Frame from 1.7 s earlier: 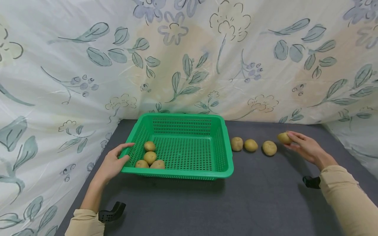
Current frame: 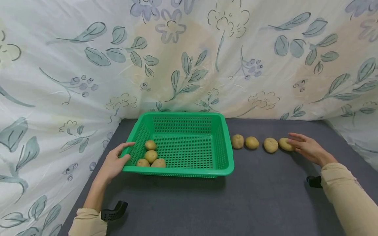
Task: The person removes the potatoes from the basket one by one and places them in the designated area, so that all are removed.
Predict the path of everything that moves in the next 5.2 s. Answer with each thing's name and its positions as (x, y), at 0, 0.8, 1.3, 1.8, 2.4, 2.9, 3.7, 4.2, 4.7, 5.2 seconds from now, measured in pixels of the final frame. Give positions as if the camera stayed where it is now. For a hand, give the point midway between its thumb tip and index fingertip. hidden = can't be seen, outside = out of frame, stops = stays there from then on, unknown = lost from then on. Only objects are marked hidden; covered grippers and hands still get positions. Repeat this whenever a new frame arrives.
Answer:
right hand: (291, 136) (296, 133) (298, 122) (289, 106) (273, 87) (258, 79) (231, 79) (216, 82) (207, 87) (196, 95)

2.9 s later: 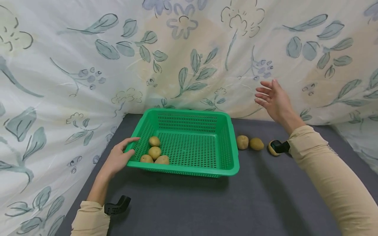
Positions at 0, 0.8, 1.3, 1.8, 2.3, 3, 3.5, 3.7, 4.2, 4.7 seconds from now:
right hand: (269, 80) (241, 79) (225, 81) (216, 86) (204, 93) (187, 108) (183, 115) (181, 117) (170, 136) (164, 146)

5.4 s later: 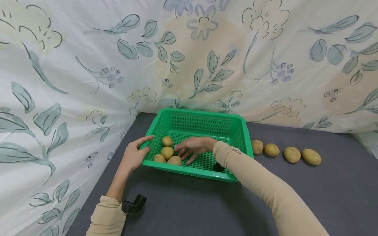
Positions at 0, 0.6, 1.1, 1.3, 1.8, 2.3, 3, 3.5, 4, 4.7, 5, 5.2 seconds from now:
light brown potato: (174, 161) (174, 161) (174, 161) (174, 161) (174, 161) (174, 161) (177, 154) (183, 141) (188, 134) (203, 119) (215, 116) (225, 115)
right hand: (175, 150) (174, 156) (174, 161) (174, 162) (174, 163) (174, 163) (178, 153) (184, 140) (189, 132) (206, 118) (218, 113) (227, 112)

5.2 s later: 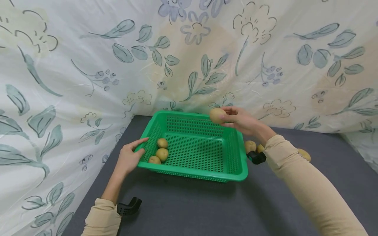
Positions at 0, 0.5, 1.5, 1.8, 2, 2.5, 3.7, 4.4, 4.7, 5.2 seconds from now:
light brown potato: (218, 116) (236, 116) (259, 132) (259, 139) (259, 143) (255, 156) (253, 163) stops
right hand: (220, 113) (239, 113) (265, 129) (266, 135) (266, 140) (260, 154) (255, 162) (259, 160) (264, 158) (269, 155)

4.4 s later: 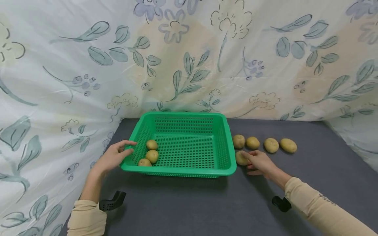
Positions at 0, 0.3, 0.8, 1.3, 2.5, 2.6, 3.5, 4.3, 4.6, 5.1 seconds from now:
right hand: (247, 153) (252, 151) (257, 147) (261, 142) (260, 116) (258, 115) (235, 104) (220, 100) (213, 98) (200, 98)

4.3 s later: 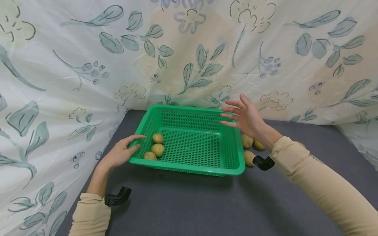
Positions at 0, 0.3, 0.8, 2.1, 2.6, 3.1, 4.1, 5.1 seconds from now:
right hand: (233, 97) (226, 95) (212, 94) (190, 102) (185, 105) (177, 110) (164, 121) (155, 132)

